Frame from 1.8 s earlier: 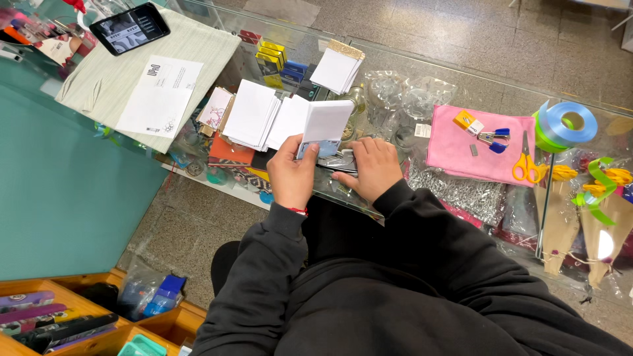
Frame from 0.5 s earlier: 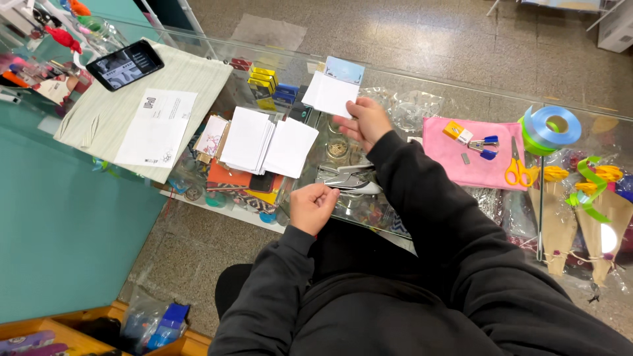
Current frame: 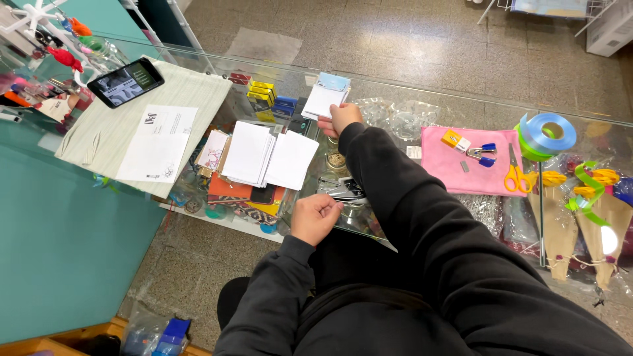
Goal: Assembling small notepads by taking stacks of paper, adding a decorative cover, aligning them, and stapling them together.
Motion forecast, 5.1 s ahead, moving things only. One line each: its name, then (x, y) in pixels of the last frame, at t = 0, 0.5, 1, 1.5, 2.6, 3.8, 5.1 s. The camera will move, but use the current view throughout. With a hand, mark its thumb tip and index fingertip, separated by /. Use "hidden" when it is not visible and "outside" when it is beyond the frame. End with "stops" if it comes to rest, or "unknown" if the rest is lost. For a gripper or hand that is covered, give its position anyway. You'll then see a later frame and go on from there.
metal plier stapler: (344, 191) (344, 191) (344, 191) (344, 191) (336, 189) (348, 178) (348, 178)
left hand: (340, 205)/(337, 212) (341, 204)/(336, 212) (344, 204)/(339, 211) (342, 204)/(339, 211) (341, 201)/(336, 208) (284, 195)/(273, 185) (294, 200)/(271, 179)
right hand: (330, 105)/(337, 107) (328, 117)/(331, 124) (317, 124)/(316, 99) (319, 120)/(306, 109) (337, 171)/(336, 148) (299, 156)/(305, 138) (299, 157)/(305, 140)

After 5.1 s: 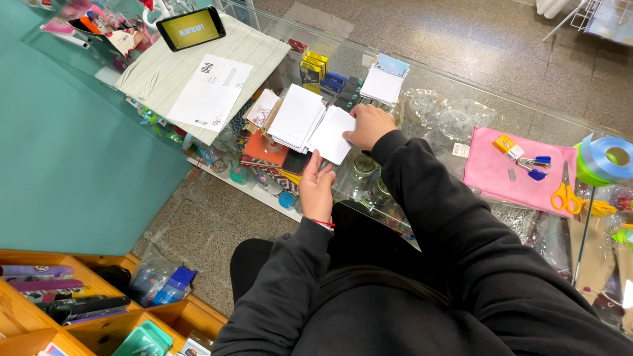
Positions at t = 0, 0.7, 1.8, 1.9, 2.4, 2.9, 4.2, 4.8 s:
small stack of white sheets: (332, 134) (333, 135) (343, 137) (345, 142) (366, 174) (366, 173) (328, 166) (318, 167)
left hand: (332, 175)/(313, 150) (332, 174)/(313, 150) (335, 168)/(334, 146) (331, 165)/(334, 158) (351, 182)/(340, 156) (353, 180)/(346, 156) (341, 167)/(330, 163) (327, 176)/(313, 168)
right hand: (345, 134)/(354, 119) (340, 131)/(353, 118) (354, 131)/(361, 118) (363, 139)/(367, 129) (379, 179)/(380, 162) (382, 178)/(383, 159) (361, 152)/(358, 139) (345, 137)/(352, 119)

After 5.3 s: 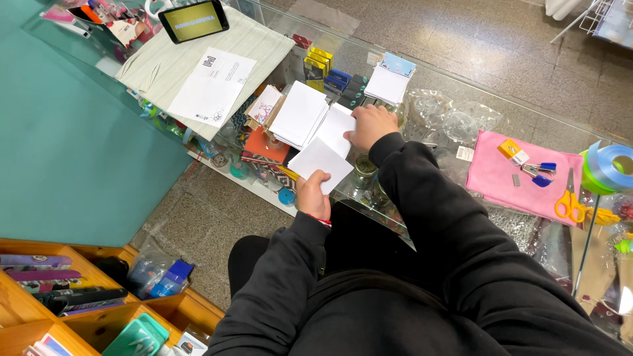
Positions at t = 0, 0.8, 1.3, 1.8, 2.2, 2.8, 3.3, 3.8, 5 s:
small stack of white sheets: (320, 165) (359, 170) (382, 175) (378, 175) (378, 177) (374, 178) (372, 179) (369, 178) (378, 184)
pink floral paper cover: (264, 104) (264, 104) (264, 104) (264, 104) (264, 104) (266, 105) (265, 103) (346, 133) (381, 170)
left hand: (329, 173)/(315, 163) (360, 177)/(347, 152) (379, 182)/(371, 162) (366, 183)/(368, 167) (312, 186)/(319, 172) (259, 120)/(248, 111) (254, 113)/(251, 116) (326, 134)/(327, 126) (378, 165)/(372, 167)
right hand: (347, 134)/(353, 121) (385, 167)/(373, 168) (399, 179)/(387, 164) (392, 181)/(387, 176) (392, 180)/(387, 176) (387, 180)/(383, 178) (385, 181)/(379, 178) (385, 181)/(380, 176) (386, 183)/(378, 173)

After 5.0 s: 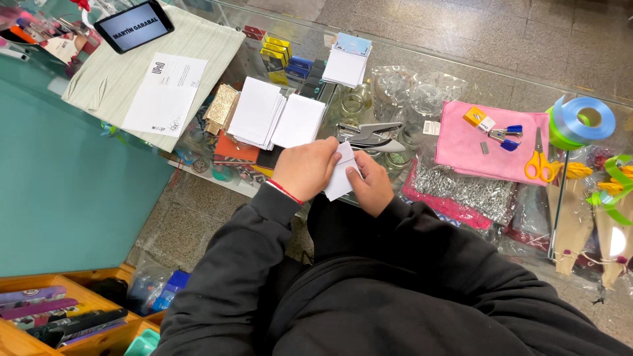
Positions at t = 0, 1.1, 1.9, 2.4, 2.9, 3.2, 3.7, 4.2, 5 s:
small stack of white sheets: (342, 172) (344, 159) (346, 161) (345, 162) (344, 164) (356, 173) (357, 169) (358, 172) (348, 168)
pink floral paper cover: (342, 158) (325, 153) (325, 164) (322, 166) (322, 170) (332, 177) (331, 175) (334, 179) (325, 175)
left hand: (336, 153)/(332, 156) (326, 144)/(324, 152) (329, 168)/(331, 161) (316, 159)/(317, 154) (317, 156)/(323, 148) (335, 160)/(342, 152) (333, 157)/(339, 152) (338, 160)/(344, 157) (320, 155)/(326, 153)
right hand: (351, 170)/(343, 160) (358, 162)/(358, 149) (363, 164)/(362, 144) (357, 159)/(358, 149) (345, 181)/(353, 150) (330, 210)/(334, 149) (325, 196)/(331, 155) (329, 210)/(332, 150) (325, 195)/(333, 158)

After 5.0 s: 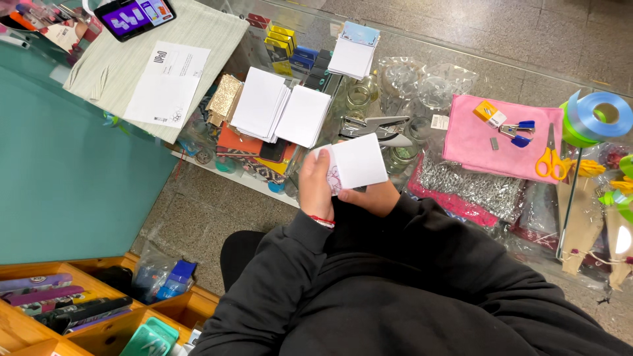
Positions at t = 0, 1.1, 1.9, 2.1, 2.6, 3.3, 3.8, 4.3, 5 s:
metal plier stapler: (376, 129) (376, 129) (376, 129) (376, 129) (376, 129) (376, 129) (376, 129) (370, 131) (354, 152)
small stack of white sheets: (354, 163) (356, 156) (358, 154) (358, 150) (343, 145) (332, 145) (322, 141) (309, 129) (314, 115)
pink floral paper cover: (330, 171) (334, 164) (336, 163) (335, 163) (344, 168) (343, 162) (338, 158) (330, 142) (336, 128)
left hand: (325, 150)/(332, 148) (329, 163)/(330, 142) (338, 163)/(336, 159) (338, 162)/(336, 161) (343, 172)/(339, 167) (339, 164)/(333, 159) (332, 163)/(324, 153) (324, 148)/(315, 140) (329, 133)/(320, 130)
right hand: (330, 191)/(338, 153) (351, 165)/(349, 182) (354, 161)/(352, 178) (344, 167)/(345, 174) (359, 156)/(355, 159) (352, 157)/(353, 147) (373, 136)/(363, 125) (359, 144)/(378, 116) (356, 163)/(355, 140)

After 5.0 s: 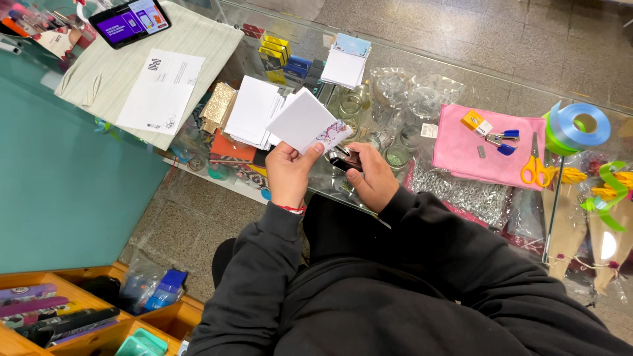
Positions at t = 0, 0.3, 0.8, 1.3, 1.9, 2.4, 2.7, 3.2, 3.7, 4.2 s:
metal plier stapler: (346, 160) (346, 160) (352, 160) (366, 152) (371, 151) (369, 150) (362, 155) (343, 161) (346, 163) (353, 161)
small stack of white sheets: (308, 124) (314, 123) (321, 119) (345, 105) (355, 107) (351, 106) (339, 108) (312, 107) (333, 120) (346, 130)
pink floral paper cover: (329, 136) (335, 137) (343, 135) (357, 132) (365, 134) (363, 134) (356, 132) (328, 130) (343, 145) (329, 141)
left hand: (322, 142)/(313, 138) (328, 143)/(318, 139) (333, 142)/(323, 137) (374, 166)/(341, 139) (399, 180)/(361, 155) (383, 166)/(355, 139) (346, 138)/(343, 135) (314, 132)/(314, 126) (335, 149)/(329, 136) (321, 142)/(327, 129)
right hand: (348, 171)/(347, 148) (347, 170)/(346, 149) (339, 168)/(350, 160) (351, 161)/(355, 160) (364, 155)/(357, 170) (358, 153)/(358, 165) (352, 167)/(350, 151) (333, 179)/(355, 153) (334, 179)/(359, 157) (344, 166)/(371, 133)

